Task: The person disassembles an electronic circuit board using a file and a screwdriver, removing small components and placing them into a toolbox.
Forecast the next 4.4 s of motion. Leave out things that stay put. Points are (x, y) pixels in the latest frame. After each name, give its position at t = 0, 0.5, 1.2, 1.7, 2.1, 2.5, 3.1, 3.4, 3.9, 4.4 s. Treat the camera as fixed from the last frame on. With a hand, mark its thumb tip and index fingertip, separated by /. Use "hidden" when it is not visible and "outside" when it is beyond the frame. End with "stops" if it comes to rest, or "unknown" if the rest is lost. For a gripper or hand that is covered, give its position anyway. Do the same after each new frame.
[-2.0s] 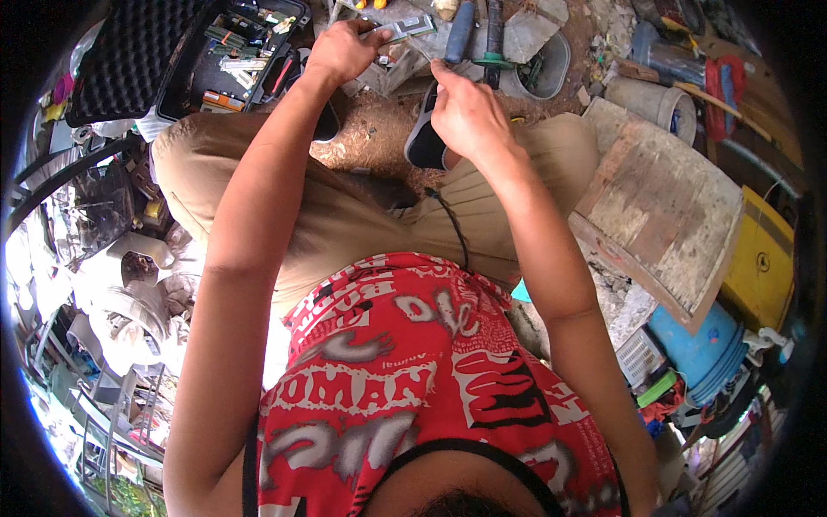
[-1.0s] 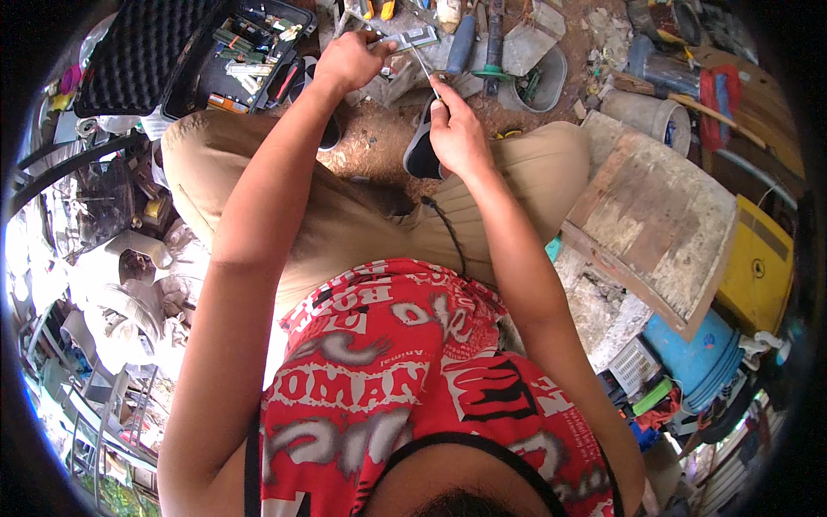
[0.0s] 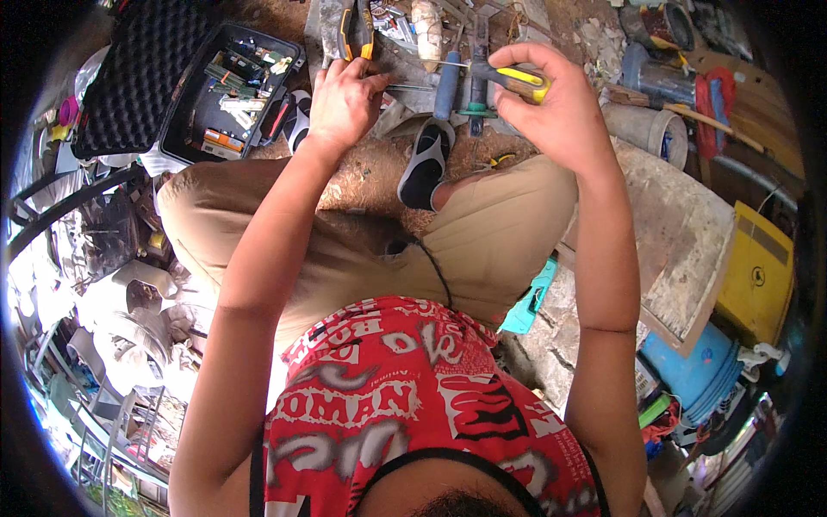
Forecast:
small rectangular circuit board: (398, 87) (406, 92) (409, 95) (412, 91) (427, 95) (422, 106) (420, 98) (426, 101) (430, 96) (420, 91)
yellow-handled screwdriver: (504, 76) (496, 40) (482, 33) (480, 34) (463, 31) (470, 36) (473, 37) (470, 29) (473, 36) (504, 40)
left hand: (378, 93)/(388, 78) (396, 96)/(392, 81) (407, 101)/(397, 88) (421, 97)/(404, 81) (427, 92)/(409, 82) (427, 101)/(405, 85) (434, 98)/(416, 78) (428, 95)/(418, 76) (431, 91)/(417, 72) (411, 98)/(411, 65)
right hand: (498, 84)/(502, 63) (492, 54)/outside (470, 43)/outside (461, 41)/outside (448, 37)/outside (453, 46)/outside (456, 45)/outside (454, 37)/outside (454, 39)/outside (487, 42)/outside

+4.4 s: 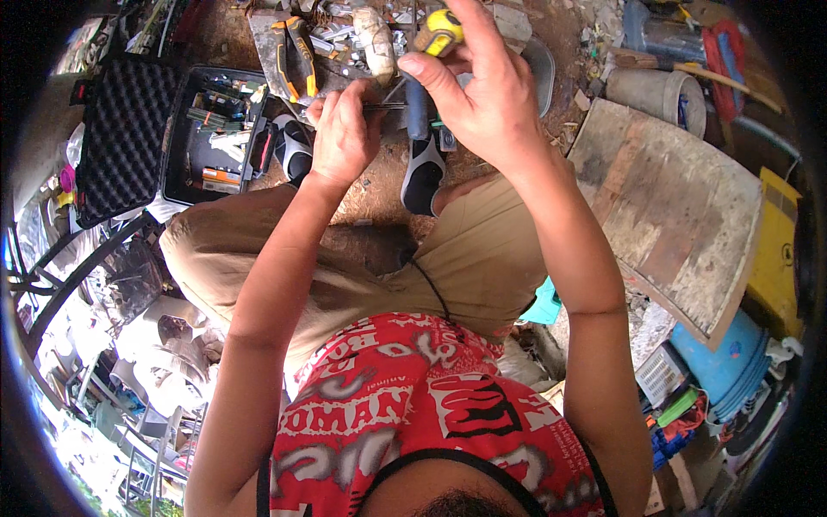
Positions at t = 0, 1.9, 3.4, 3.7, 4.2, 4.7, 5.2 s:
small rectangular circuit board: (384, 107) (394, 107) (402, 106) (403, 104) (403, 108) (398, 111) (389, 115)
yellow-handled screwdriver: (433, 44) (392, 31) (421, 45) (417, 42) (423, 47) (415, 60) (376, 59)
metal file with green guard: hidden hidden (506, 41) (453, 6) (587, 39) (491, 22) (414, 18)
left hand: (377, 115)/(365, 83) (384, 100)/(380, 84) (390, 98)/(387, 88) (389, 95)/(385, 85) (392, 98)/(389, 87) (388, 102)/(386, 87) (390, 118)/(379, 93)
right hand: (410, 54)/outside (365, 49)/outside (512, 91)/(519, 76) (517, 80)/outside (543, 62)/outside (480, 106)/(495, 46) (373, 73)/(406, 45)

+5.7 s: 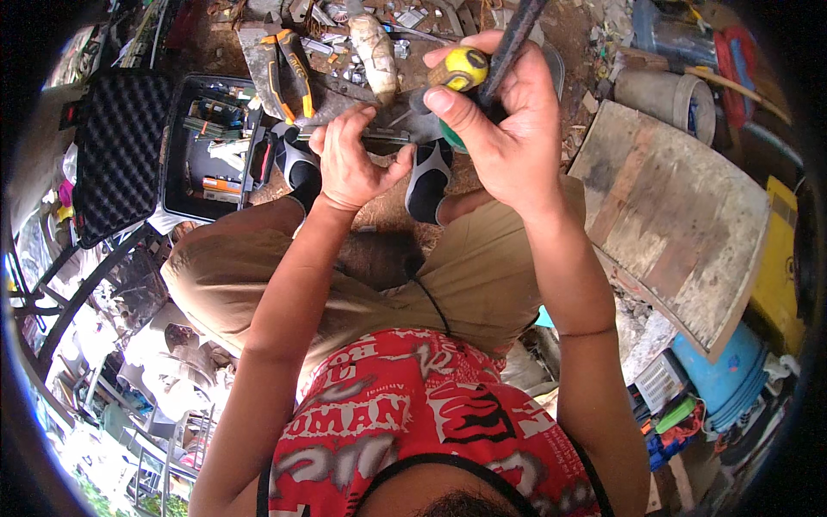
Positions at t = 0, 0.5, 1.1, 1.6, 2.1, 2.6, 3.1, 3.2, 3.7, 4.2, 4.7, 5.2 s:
small rectangular circuit board: (381, 137) (387, 134) (403, 133) (409, 132) (407, 130) (403, 131) (402, 133) (408, 130) (383, 141) (377, 142) (376, 158) (363, 171)
yellow-handled screwdriver: (448, 76) (425, 70) (420, 53) (429, 69) (430, 65) (413, 73) (415, 92) (415, 106) (520, 104) (515, 146) (579, 227) (551, 238)
metal file with green guard: (513, 39) (473, 39) (462, 23) (491, 74) (670, 37) (477, 82) (627, 54) (534, 99) (596, 63) (587, 116) (648, 245) (648, 271)
left hand: (409, 146)/(368, 107) (413, 142)/(376, 107) (397, 119)/(391, 106) (397, 122)/(395, 108) (398, 116)/(395, 105) (393, 120)/(390, 107) (394, 122)/(388, 113) (398, 125)/(393, 111) (408, 161)/(378, 115) (379, 157)/(375, 117) (392, 196)/(362, 145) (383, 212)/(343, 157)
right hand: (431, 94)/(466, 44) (403, 87)/(438, 40) (407, 67)/(434, 26) (540, 149)/(525, 73) (604, 118)/(648, 38) (535, 169)/(524, 83) (589, 125)/(623, 45) (476, 167)/(504, 101) (491, 116)/(512, 91) (498, 166)/(517, 126) (567, 262)/(597, 206) (536, 286)/(579, 215)

